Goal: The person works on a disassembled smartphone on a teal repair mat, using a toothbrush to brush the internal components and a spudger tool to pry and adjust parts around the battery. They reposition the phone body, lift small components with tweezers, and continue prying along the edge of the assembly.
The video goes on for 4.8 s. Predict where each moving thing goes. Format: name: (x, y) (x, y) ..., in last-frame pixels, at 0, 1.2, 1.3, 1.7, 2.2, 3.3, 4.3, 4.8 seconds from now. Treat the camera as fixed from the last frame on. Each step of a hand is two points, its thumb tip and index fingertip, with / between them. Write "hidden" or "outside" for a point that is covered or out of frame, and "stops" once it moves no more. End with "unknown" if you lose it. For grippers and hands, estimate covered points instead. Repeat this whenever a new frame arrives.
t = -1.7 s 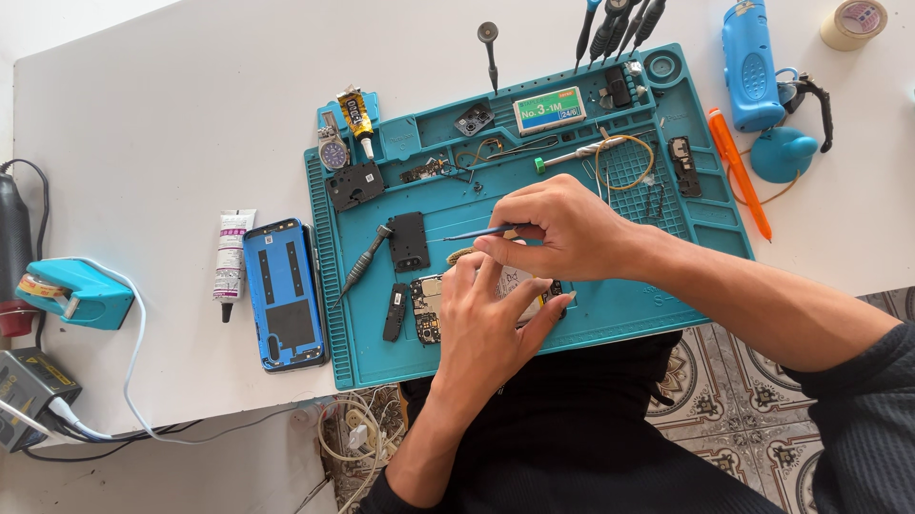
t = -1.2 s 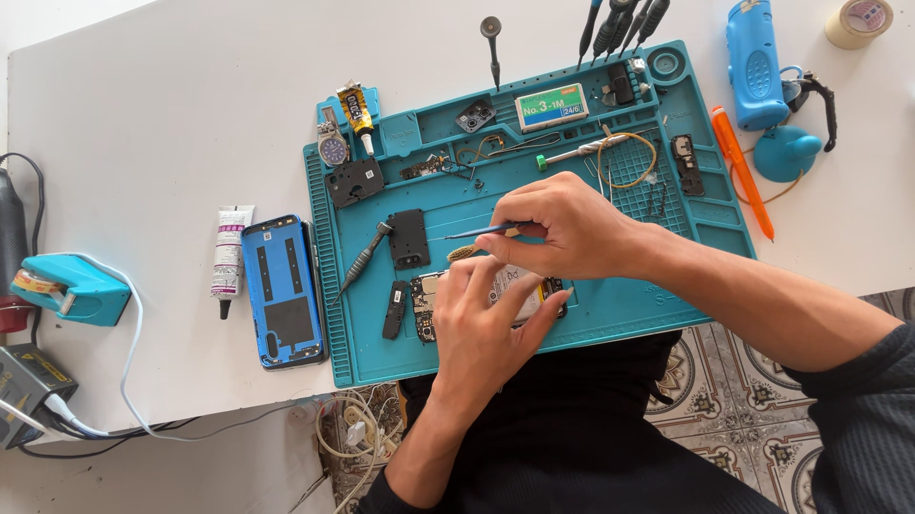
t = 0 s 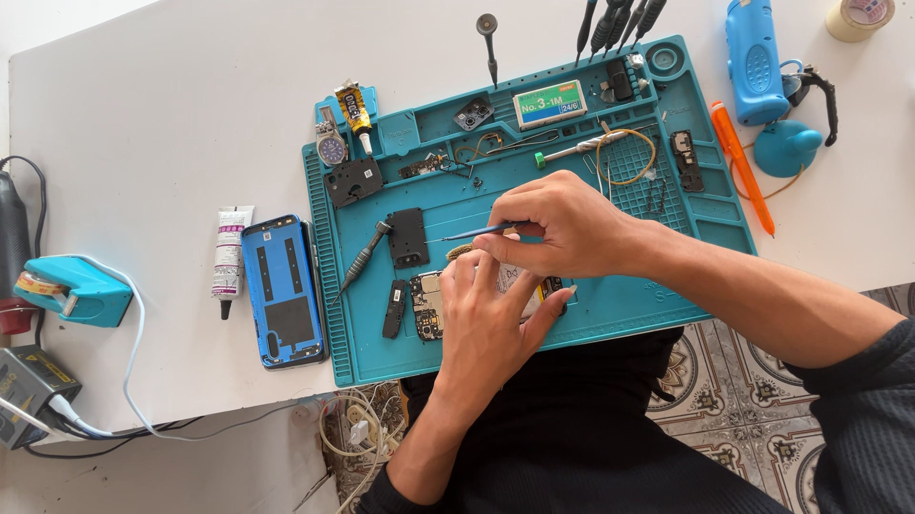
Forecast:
blue spudger tool: (492, 230) (516, 215) (518, 216) (514, 221) (515, 220) (515, 226) (515, 220) (517, 219)
left hand: (570, 294)/(544, 268) (545, 287)/(523, 260) (547, 287)/(526, 258) (555, 292)/(536, 260) (557, 289)/(539, 256) (555, 292)/(535, 257) (546, 292)/(536, 261) (548, 296)/(543, 262)
right hand: (483, 248)/(504, 245) (525, 233)/(544, 224) (527, 235)/(546, 227) (527, 235)/(549, 229) (528, 237)/(551, 232) (537, 240)/(544, 239) (548, 245)/(542, 242) (542, 238)/(542, 241)

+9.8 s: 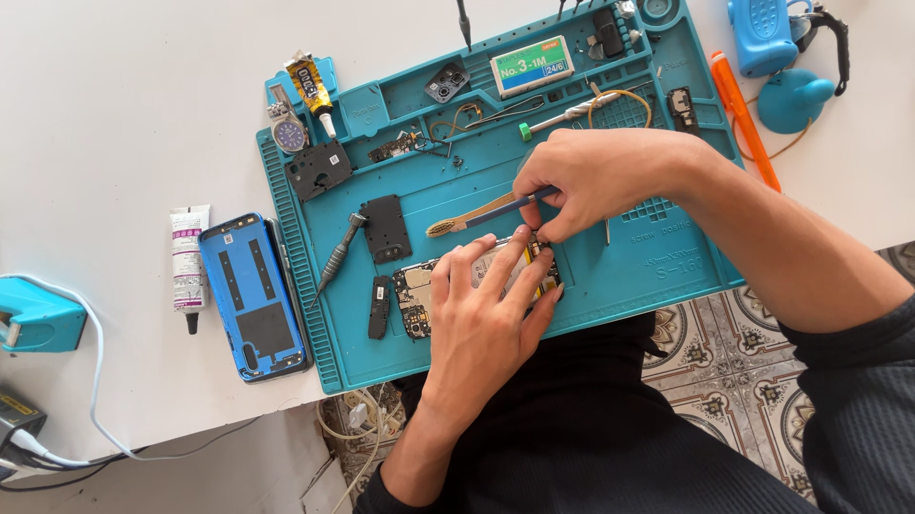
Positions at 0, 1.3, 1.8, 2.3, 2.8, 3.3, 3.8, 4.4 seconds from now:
right hand: (547, 242)/(540, 226) (540, 238)/(537, 223) (540, 235)/(537, 223) (543, 234)/(553, 218) (555, 230)/(551, 224) (550, 216)/(566, 221) (543, 216)/(578, 211) (541, 218)/(577, 213)

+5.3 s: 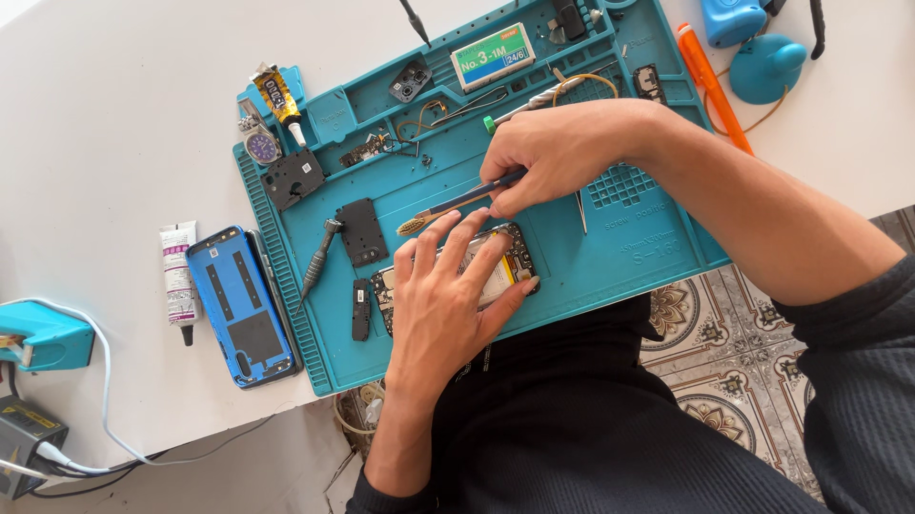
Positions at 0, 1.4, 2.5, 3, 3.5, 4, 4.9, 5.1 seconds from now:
blue spudger tool: (476, 196) (475, 204) (474, 205) (475, 204) (468, 207) (410, 134) (411, 141) (405, 136)
opened smartphone body: (455, 280) (453, 280) (453, 281) (452, 281) (451, 281) (441, 277) (432, 291) (432, 291)
left hand: (533, 282)/(503, 236) (516, 274)/(498, 233) (513, 272)/(495, 228) (512, 270)/(504, 229) (511, 278)/(498, 241) (486, 278)/(472, 245) (391, 407)/(373, 366) (238, 256)/(211, 225)
right hand: (501, 211)/(534, 205) (519, 222)/(529, 212) (520, 220)/(529, 213) (511, 215)/(531, 205) (486, 223)/(523, 206) (422, 149)/(434, 144) (401, 161)/(407, 147) (407, 154)/(405, 148)

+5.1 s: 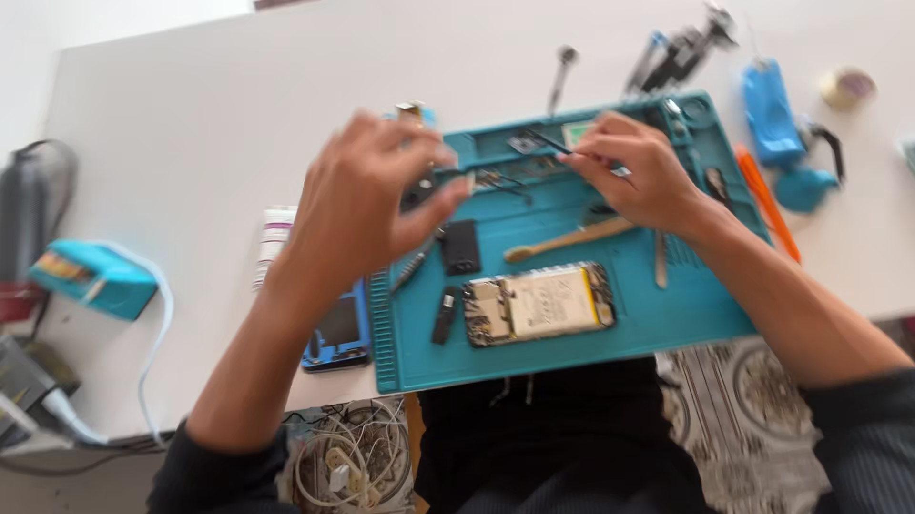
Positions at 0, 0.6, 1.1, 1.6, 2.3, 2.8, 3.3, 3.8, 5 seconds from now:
blue spudger tool: (572, 153) (566, 160) (568, 166) (553, 233) (563, 220) (572, 242) (579, 206) (551, 160) (596, 213)
wooden toothbrush: (569, 240) (569, 240) (569, 240) (566, 236) (539, 245) (543, 283) (536, 240) (530, 162) (542, 174)
left hand: (459, 194)/(440, 167) (448, 259)/(426, 203) (451, 274)/(441, 225) (444, 273)/(441, 208) (460, 266)/(448, 202) (472, 269)/(454, 208) (469, 272)/(448, 214) (469, 270)/(446, 219) (484, 261)/(444, 227)
right hand: (571, 167)/(565, 164) (568, 167)/(557, 157) (568, 174)/(564, 167) (564, 250)/(570, 223) (556, 258)/(555, 246) (561, 263)/(587, 268) (572, 228)/(574, 235) (563, 169)/(563, 158) (600, 172)/(600, 151)

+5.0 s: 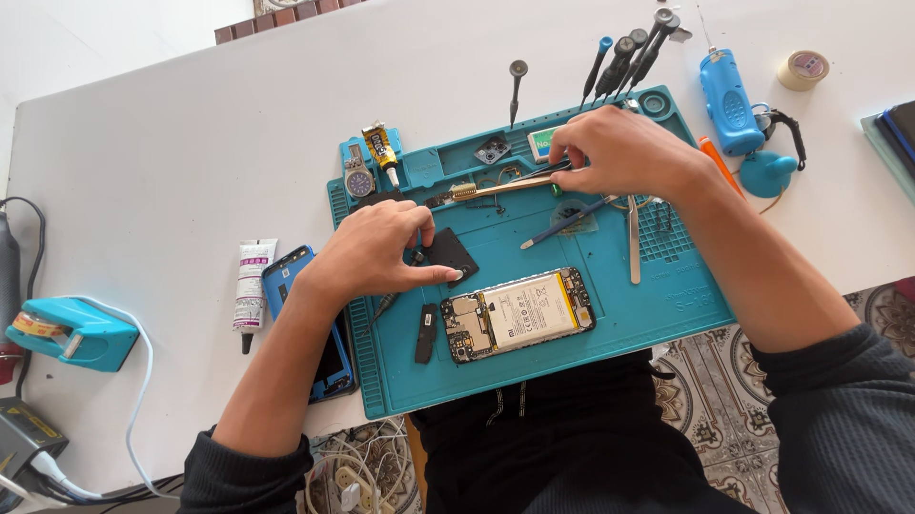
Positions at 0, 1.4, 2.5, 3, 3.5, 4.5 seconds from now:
blue spudger tool: (568, 221) (568, 221) (568, 221) (568, 221) (551, 240) (486, 197)
flat metal pry tool: (633, 240) (633, 240) (633, 240) (633, 240) (621, 224) hidden
metal tweezers: (540, 171) (503, 177) (517, 159) (517, 159) (517, 159) hidden
left hand: (458, 283)/(417, 252) (459, 277)/(416, 249) (427, 210)/(391, 218) (428, 208)/(391, 213) (430, 213)/(392, 215) (476, 255)/(431, 225)
right hand: (564, 182)/(563, 161) (529, 178)/(517, 174) outside/(697, 30) (634, 196)/(671, 185) (589, 202)/(597, 203) (517, 153)/(508, 149)

